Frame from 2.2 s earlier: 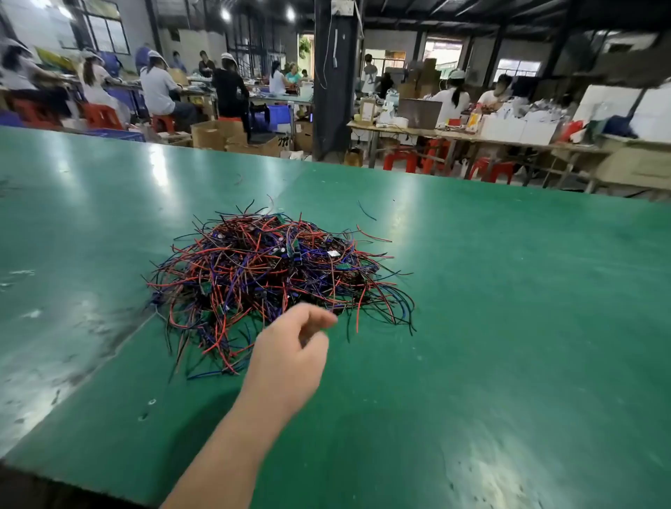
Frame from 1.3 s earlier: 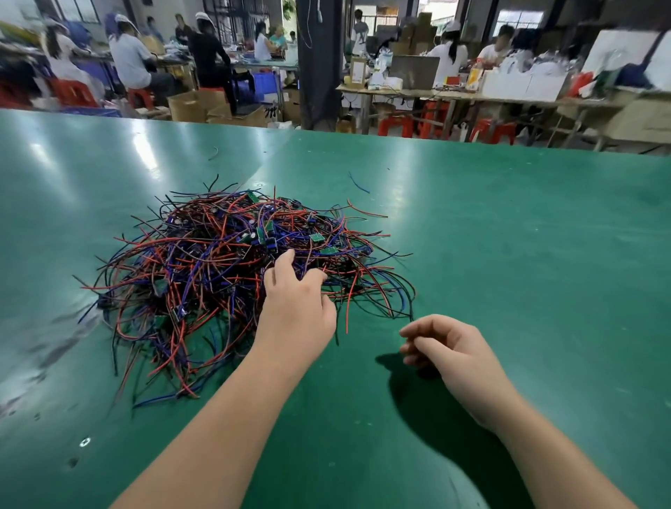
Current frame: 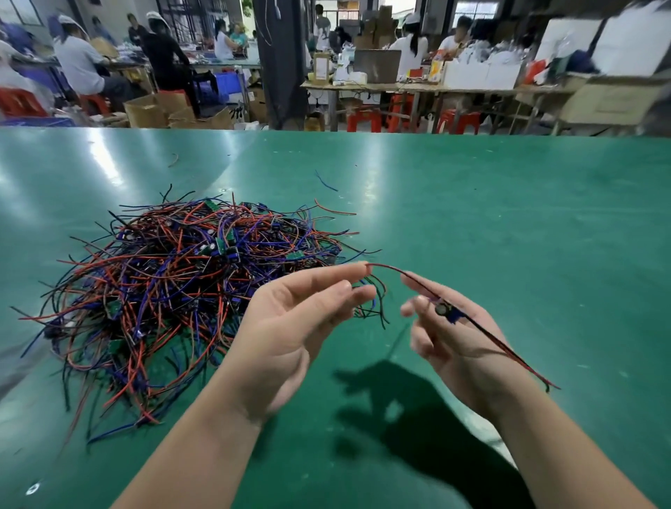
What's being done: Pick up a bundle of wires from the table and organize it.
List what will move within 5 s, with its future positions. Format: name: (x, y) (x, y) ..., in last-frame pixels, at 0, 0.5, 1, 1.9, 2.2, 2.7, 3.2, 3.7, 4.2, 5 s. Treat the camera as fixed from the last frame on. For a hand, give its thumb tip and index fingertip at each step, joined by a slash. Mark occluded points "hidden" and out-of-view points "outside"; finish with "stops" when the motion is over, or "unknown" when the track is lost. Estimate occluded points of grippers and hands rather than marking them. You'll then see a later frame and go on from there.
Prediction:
small circuit board with red, black and blue wires: (448, 311) (433, 314) (376, 326) (383, 365) (389, 380) (374, 337) (407, 322) (396, 359) (399, 395) (400, 378)
left hand: (349, 293)/(365, 266) (334, 332)/(359, 326) (360, 331)/(364, 345) (395, 352)/(395, 368) (406, 368)/(402, 386) (368, 326)/(383, 338) (414, 362)/(398, 341) (410, 369)/(411, 373) (424, 396)/(409, 404) (421, 374)/(407, 381)
right hand: (416, 306)/(395, 278) (381, 331)/(366, 350) (366, 341)/(375, 376) (422, 309)/(421, 303) (460, 290)/(462, 293) (461, 285)/(435, 292) (415, 309)/(404, 310) (394, 344)/(384, 352) (428, 312)/(428, 316) (492, 285)/(474, 292)

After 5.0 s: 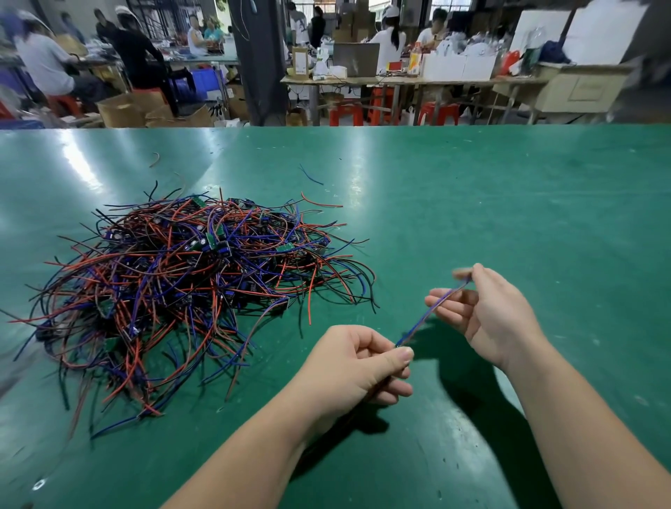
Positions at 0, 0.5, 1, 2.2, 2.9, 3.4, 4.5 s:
small circuit board with red, black and blue wires: (392, 358) (411, 290) (505, 280) stops
small circuit board with red, black and blue wires: hidden hidden hidden (399, 306) (385, 336) (398, 361) (413, 293)
left hand: (411, 350)/(399, 358) (374, 311)/(392, 303) (313, 300)/(311, 306) (406, 314)/(417, 344) (393, 330)/(397, 344) (412, 346)/(409, 363) (403, 325)/(403, 308)
right hand: (475, 265)/(458, 273) (404, 300)/(404, 289) (496, 286)/(494, 272) (417, 277)/(412, 262) (384, 308)/(387, 294) (444, 274)/(449, 266) (416, 281)/(417, 283)

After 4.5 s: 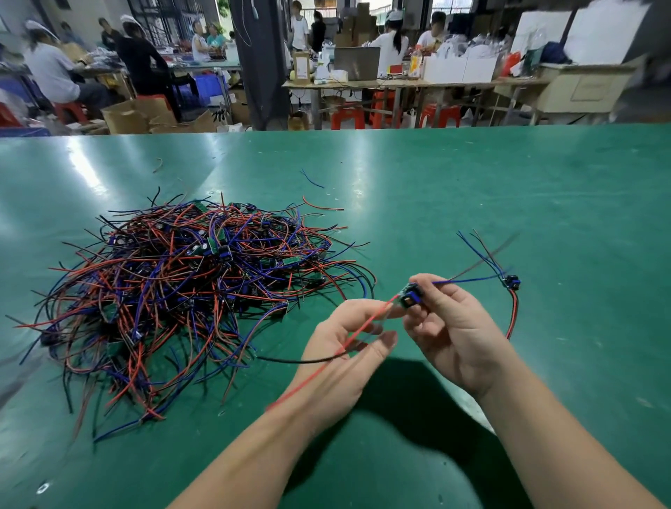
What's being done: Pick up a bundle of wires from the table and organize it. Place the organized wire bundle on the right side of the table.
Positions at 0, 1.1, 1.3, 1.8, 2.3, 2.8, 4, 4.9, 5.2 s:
small circuit board with red, black and blue wires: (410, 296) (409, 398) (409, 398) (376, 327) (528, 257) (522, 283) stops
small circuit board with red, black and blue wires: hidden hidden hidden hidden hidden hidden (394, 324) (397, 350) (392, 352)
left hand: (402, 328)/(402, 311) (429, 390)/(412, 394) (427, 388)/(410, 390) (368, 316)/(382, 324) (379, 331)/(381, 287) (383, 326)/(380, 300) (388, 337)/(397, 351) (400, 345)/(393, 360) (396, 348)/(389, 363)
right hand: (414, 284)/(415, 286) (431, 289)/(441, 286) (445, 271)/(452, 286) (367, 343)/(375, 324) (529, 263)/(527, 261) (421, 275)/(414, 278) (392, 303)/(378, 296) (447, 265)/(455, 264) (458, 260)/(457, 270)

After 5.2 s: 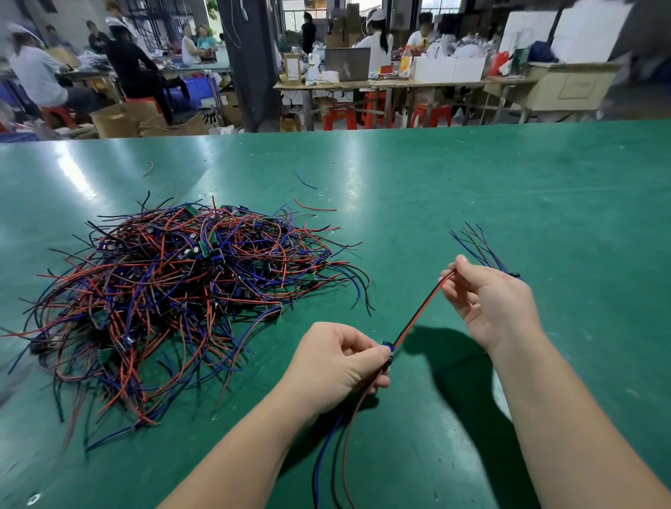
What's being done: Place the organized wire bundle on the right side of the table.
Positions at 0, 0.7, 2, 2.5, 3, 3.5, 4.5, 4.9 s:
small circuit board with red, black and blue wires: (387, 352) (350, 300) (389, 385) (383, 389) (350, 331) (536, 252) (526, 267) (512, 270)
left hand: (391, 348)/(385, 362) (350, 300)/(361, 306) (408, 379)/(393, 384) (405, 380)/(389, 385) (354, 318)/(349, 322) (321, 319)/(330, 300) (284, 316)/(296, 294) (315, 308)/(325, 283)
right hand: (451, 258)/(450, 268) (354, 339)/(362, 305) (408, 281)/(412, 280) (425, 276)/(431, 284) (365, 312)/(372, 303) (528, 258)/(538, 250) (534, 288)/(525, 274) (515, 278)/(503, 263)

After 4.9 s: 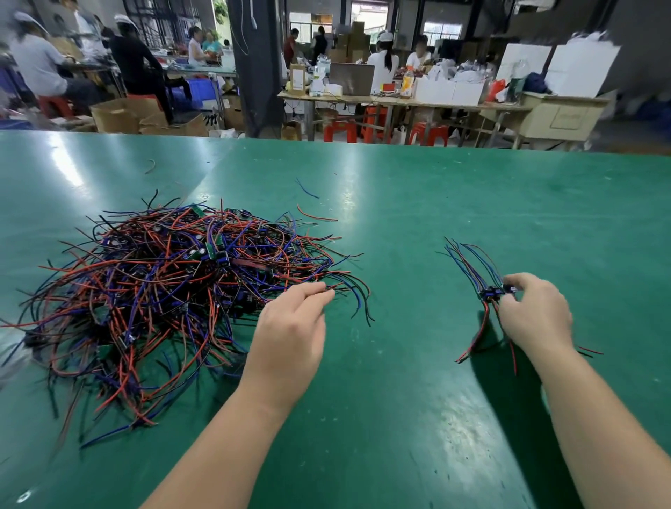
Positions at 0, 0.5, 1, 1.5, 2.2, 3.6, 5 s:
small circuit board with red, black and blue wires: hidden (372, 324) (376, 339) (396, 383) (354, 295) (409, 399) (540, 253)
left hand: (318, 315)/(330, 291) (371, 335)/(356, 318) (379, 335)/(370, 335) (400, 378)/(397, 378) (349, 296)/(356, 297) (416, 398)/(406, 394) (332, 303)/(357, 314)
right hand: (510, 297)/(499, 282) (371, 308)/(373, 308) (365, 317)/(371, 312) (434, 292)/(442, 288) (381, 315)/(387, 292) (442, 287)/(452, 297) (532, 257)/(535, 248)

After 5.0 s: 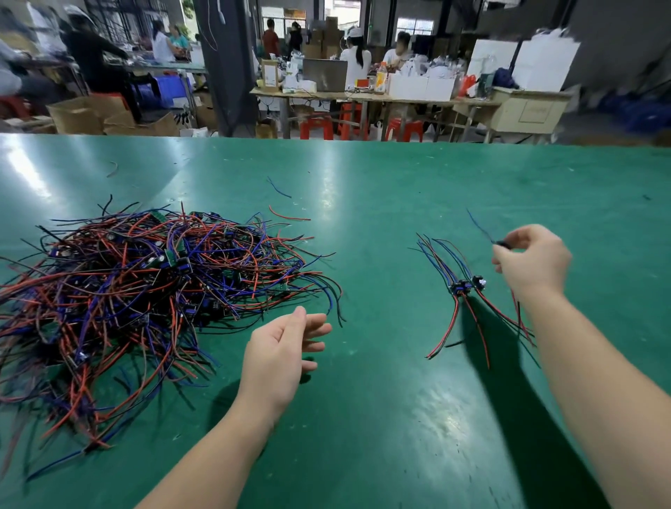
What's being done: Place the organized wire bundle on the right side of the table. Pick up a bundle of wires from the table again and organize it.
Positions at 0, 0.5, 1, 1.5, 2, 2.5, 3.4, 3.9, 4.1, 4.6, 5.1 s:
small circuit board with red, black and blue wires: (503, 247) (496, 266) (488, 290) (488, 290) (488, 290) (488, 290) (488, 290) (488, 290) (488, 290) (488, 290) hidden
small circuit board with red, black and blue wires: hidden hidden hidden (372, 291) (336, 301) (329, 349) (341, 343) (355, 360) (353, 355) (342, 346) (384, 155)
left hand: (299, 307)/(326, 316) (273, 325)/(263, 290) (270, 315)/(268, 296) (365, 388)/(376, 397) (320, 299)/(331, 323) (338, 345)/(336, 340) (344, 355)/(344, 362) (354, 371)/(352, 369) (356, 364)/(352, 362) (339, 344)/(332, 338) (286, 311)/(296, 320)
right hand: (498, 250)/(500, 241) (453, 276)/(442, 261) (349, 330)/(337, 320) (374, 295)/(377, 295) (344, 326)/(352, 316) (325, 347)/(329, 336) (345, 320)/(349, 320) (408, 282)/(412, 285) (405, 280)/(409, 280) (337, 337)/(336, 341) (377, 133)/(375, 137)

